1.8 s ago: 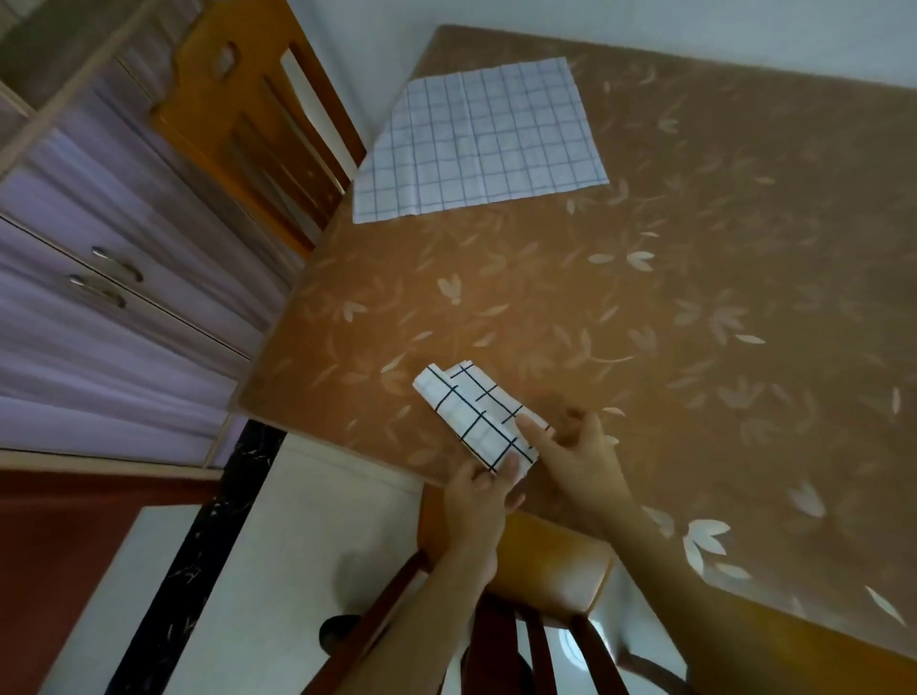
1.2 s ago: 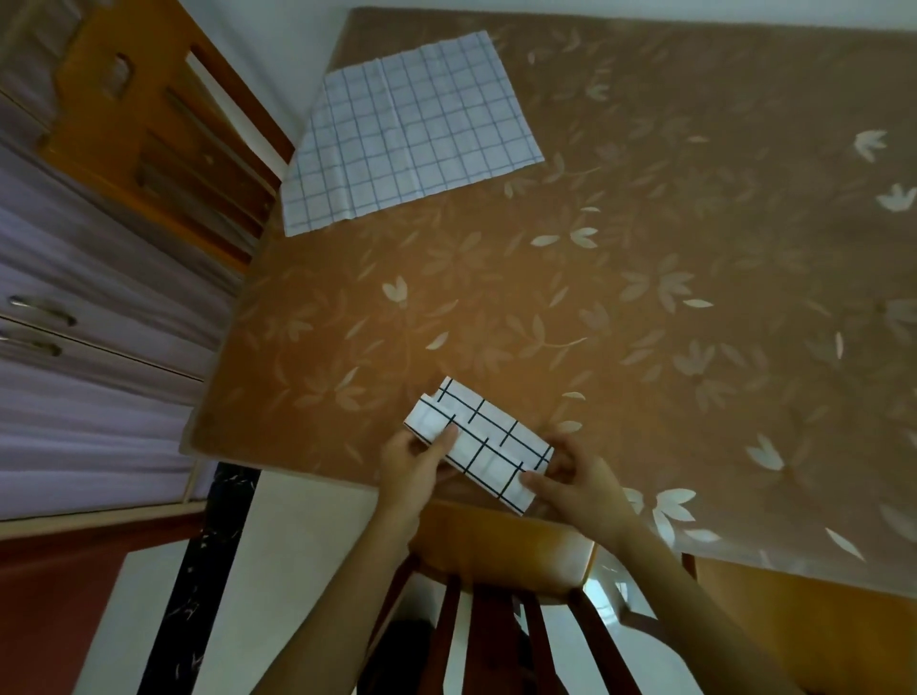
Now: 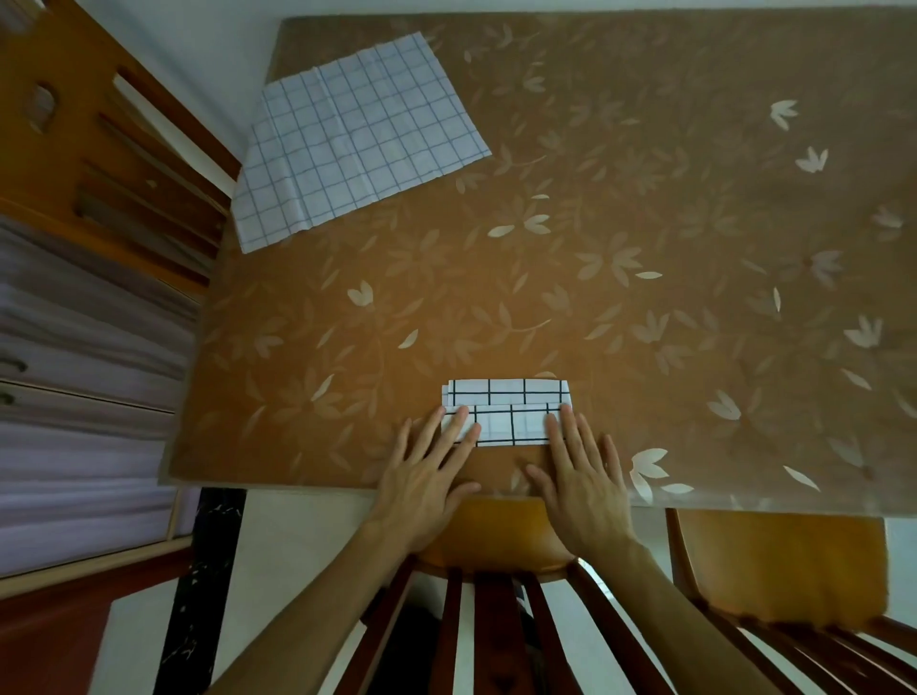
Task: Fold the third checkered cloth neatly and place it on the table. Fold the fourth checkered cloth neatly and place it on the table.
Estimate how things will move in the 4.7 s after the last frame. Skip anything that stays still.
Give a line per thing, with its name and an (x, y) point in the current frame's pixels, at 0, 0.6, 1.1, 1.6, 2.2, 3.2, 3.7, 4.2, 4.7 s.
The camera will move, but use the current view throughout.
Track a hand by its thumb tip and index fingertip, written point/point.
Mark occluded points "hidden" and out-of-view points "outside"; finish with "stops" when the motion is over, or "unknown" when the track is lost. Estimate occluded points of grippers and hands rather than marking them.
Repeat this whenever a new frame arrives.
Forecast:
white checkered cloth: (350, 142) (350, 142) (350, 142) (350, 142) (350, 142) (350, 142) (355, 153) (284, 13) outside
left hand: (477, 478)/(470, 425) (274, 541)/(290, 520) outside outside (81, 174)/(109, 180) (382, 57)/(393, 56) (407, 65)/(401, 32) outside outside
right hand: (530, 461)/(552, 419) (411, 542)/(401, 505) (26, 569)/(37, 524) outside (142, 205)/(163, 197) (447, 124)/(474, 125) (464, 148)/(472, 155) outside outside

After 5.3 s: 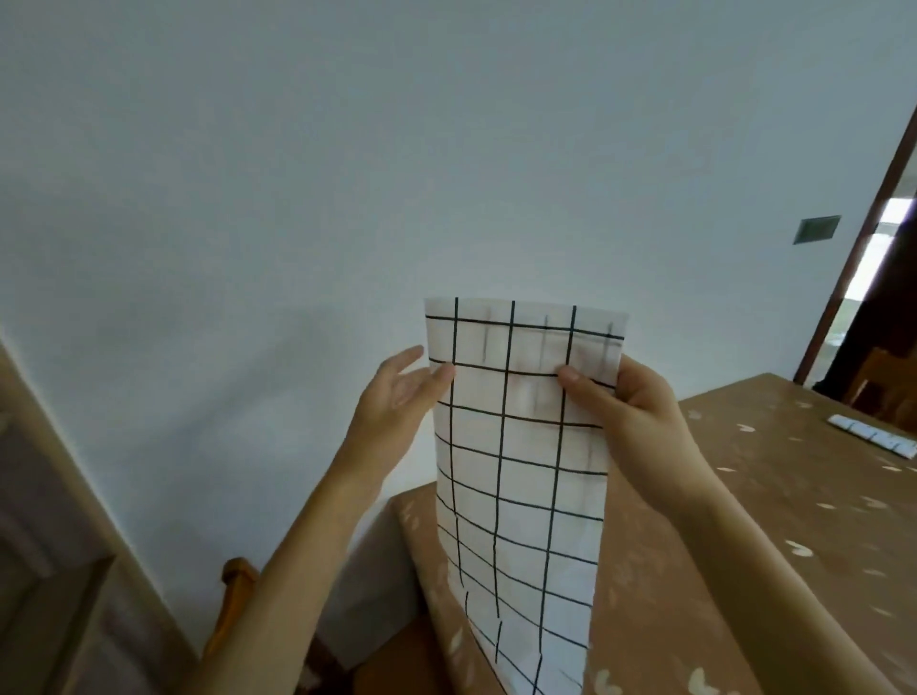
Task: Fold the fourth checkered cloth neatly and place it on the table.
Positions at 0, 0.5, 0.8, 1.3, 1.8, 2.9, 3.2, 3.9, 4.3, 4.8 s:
white checkered cloth: (521, 487) (513, 504) (507, 495) (511, 506) (475, 556) (469, 553) (474, 541) (472, 556) (472, 566) (455, 556)
left hand: (459, 366)/(435, 355) (439, 383)/(444, 378) (418, 379)/(421, 369) (392, 385)/(406, 382) (344, 386)/(375, 398) (361, 404)/(355, 374) (378, 437)/(394, 419) (366, 421)/(384, 407) (366, 433)/(380, 401) (334, 409)/(375, 418)
right hand: (567, 374)/(546, 364) (577, 367)/(551, 376) (565, 377)/(541, 374) (568, 378)/(544, 380) (578, 379)/(549, 392) (517, 414)/(533, 407) (521, 400)/(520, 383) (515, 397)/(512, 380) (530, 414)/(513, 394) (562, 418)/(514, 441)

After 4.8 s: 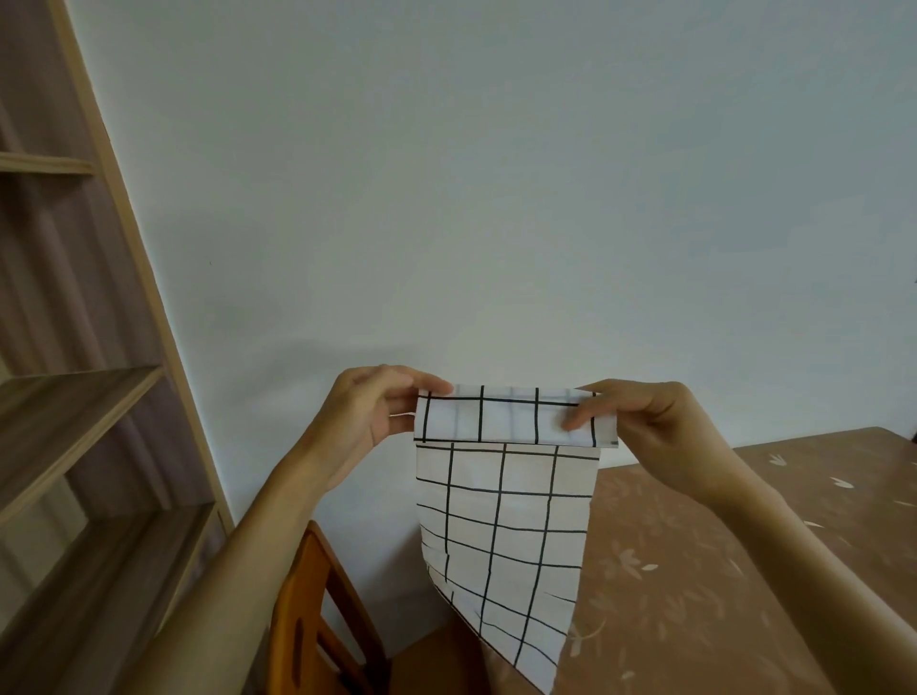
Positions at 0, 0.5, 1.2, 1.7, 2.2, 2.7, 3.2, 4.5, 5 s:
white checkered cloth: (507, 509) (509, 501) (505, 498) (513, 501) (514, 492) (515, 497) (529, 515) (530, 488) (511, 484)
left hand: (417, 380)/(449, 391) (447, 397)/(448, 355) (443, 395)/(441, 384) (444, 411)/(445, 372) (440, 397)/(443, 374) (450, 406)/(445, 393) (435, 381)/(468, 391) (422, 367)/(464, 389) (432, 398)/(438, 371)
right hand: (617, 417)/(568, 426) (560, 416)/(552, 388) (576, 412)/(559, 405) (587, 405)/(559, 386) (557, 419)/(555, 393) (566, 414)/(558, 401) (571, 419)/(555, 410) (570, 411)/(559, 395) (608, 383)/(560, 364)

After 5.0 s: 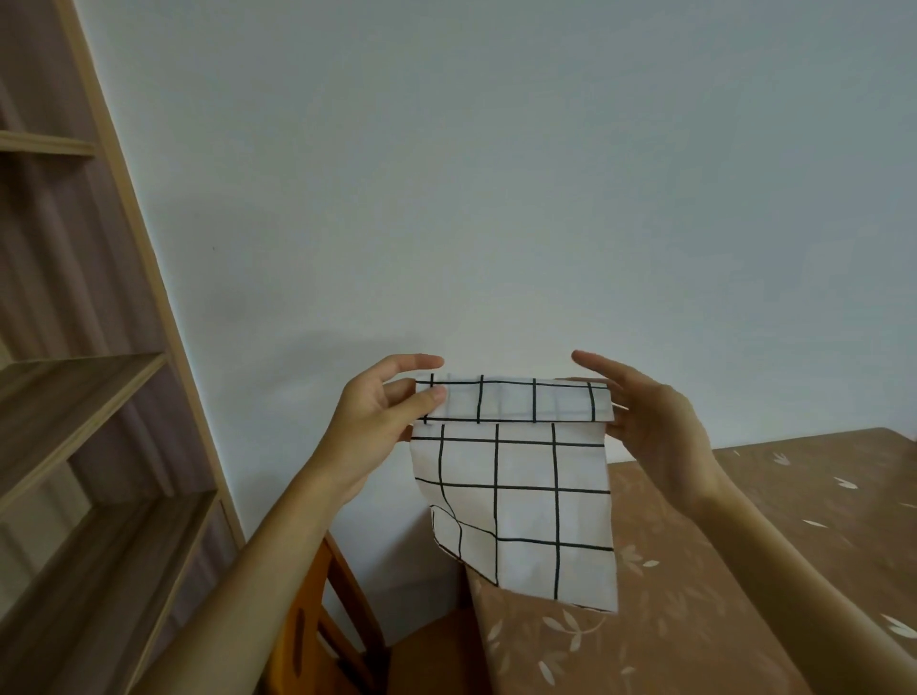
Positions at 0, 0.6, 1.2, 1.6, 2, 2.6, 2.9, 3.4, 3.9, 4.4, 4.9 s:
white checkered cloth: (519, 480) (532, 461) (542, 417) (554, 396) (556, 389) (531, 440) (515, 456) (511, 463) (508, 440) (512, 430) (503, 437)
left hand: (440, 391)/(446, 363) (459, 405)/(466, 400) (486, 450)/(480, 437) (462, 452)/(454, 403) (435, 426)/(437, 412) (459, 374)/(465, 377) (448, 377)/(420, 413) (440, 386)/(454, 375) (445, 385)/(443, 359) (459, 434)/(445, 385) (461, 406)/(457, 384)
right hand: (620, 379)/(572, 359) (573, 397)/(579, 361) (599, 363)/(606, 344) (614, 352)/(628, 357) (624, 344)/(641, 369) (582, 380)/(581, 365) (577, 406)/(569, 373) (584, 418)/(562, 407) (562, 412)/(565, 372) (568, 396)/(566, 381) (553, 430)/(558, 394)

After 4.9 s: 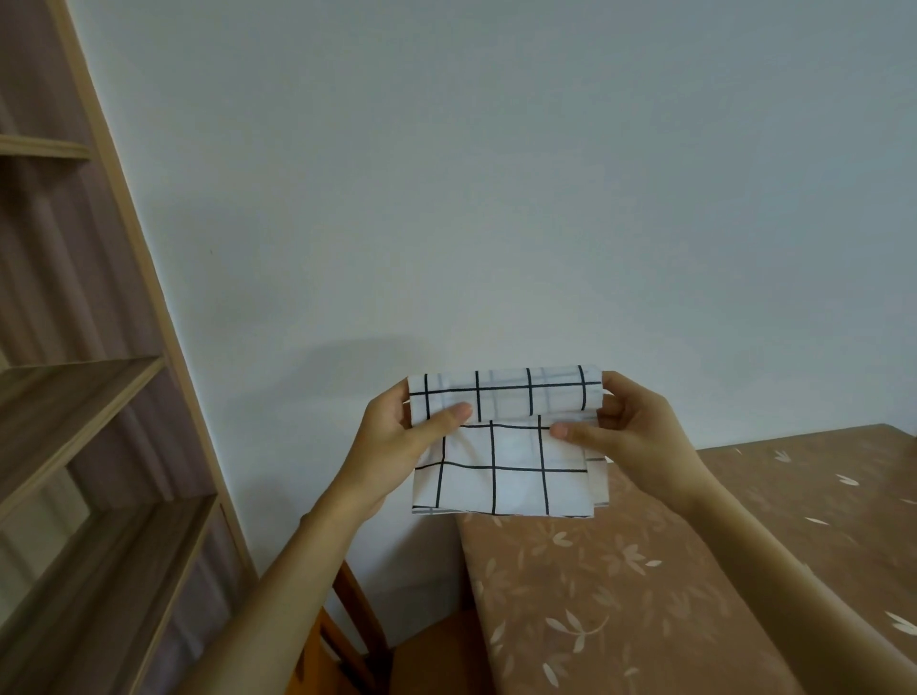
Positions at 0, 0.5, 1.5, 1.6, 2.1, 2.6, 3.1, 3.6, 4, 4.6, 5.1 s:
white checkered cloth: (506, 440) (509, 437) (517, 438) (521, 438) (517, 478) (522, 518) (538, 577) (548, 626) (556, 631) (561, 659) (566, 650)
left hand: (463, 409)/(459, 387) (449, 402)/(446, 386) (411, 380)/(450, 405) (441, 404)/(451, 408) (487, 479)/(482, 441) (514, 515)/(495, 511) (489, 544)/(484, 542) (516, 571)/(520, 569) (545, 598)/(544, 578) (553, 611)/(574, 603) (565, 627)/(566, 594)
right hand: (556, 432)/(561, 396) (577, 431)/(564, 378) (588, 417)/(563, 407) (595, 408)/(561, 405) (553, 449)/(552, 394) (558, 482)/(584, 487) (574, 557)/(571, 529) (570, 609)/(573, 622) (578, 646)/(589, 661) (579, 687)/(571, 646) outside/(590, 690)

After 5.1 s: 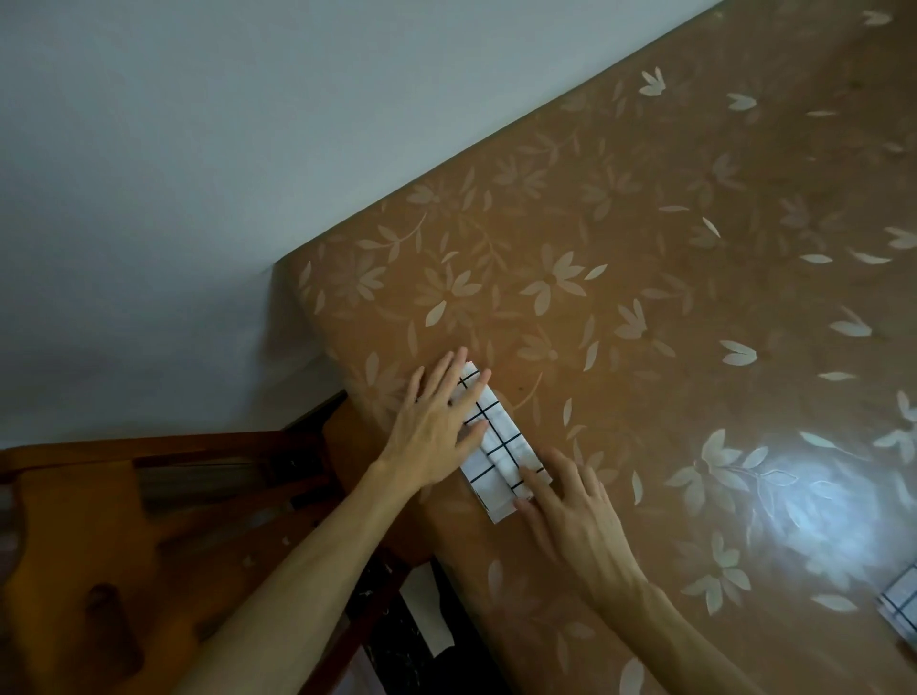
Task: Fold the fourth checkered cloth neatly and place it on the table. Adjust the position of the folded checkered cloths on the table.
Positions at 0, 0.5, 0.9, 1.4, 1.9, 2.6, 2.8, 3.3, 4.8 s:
white checkered cloth: (903, 603) (903, 603) (903, 603) (903, 603) (903, 603) (903, 603) (903, 603) (903, 603) outside
white checkered cloth: (491, 444) (465, 440) (411, 447) (419, 446) (429, 434) stops
left hand: (485, 417)/(481, 368) (456, 399)/(451, 366) (404, 399)/(398, 372) (417, 403)/(414, 372) (414, 398)/(429, 372) (426, 410)/(412, 351) (411, 446)/(407, 393) (483, 679)/(492, 659) outside
right hand: (523, 498)/(527, 471) (494, 482)/(494, 453) (445, 492)/(439, 459) (451, 504)/(440, 442) (434, 474)/(450, 426) (448, 475)/(464, 447) (469, 486)/(467, 459) outside/(584, 688) outside

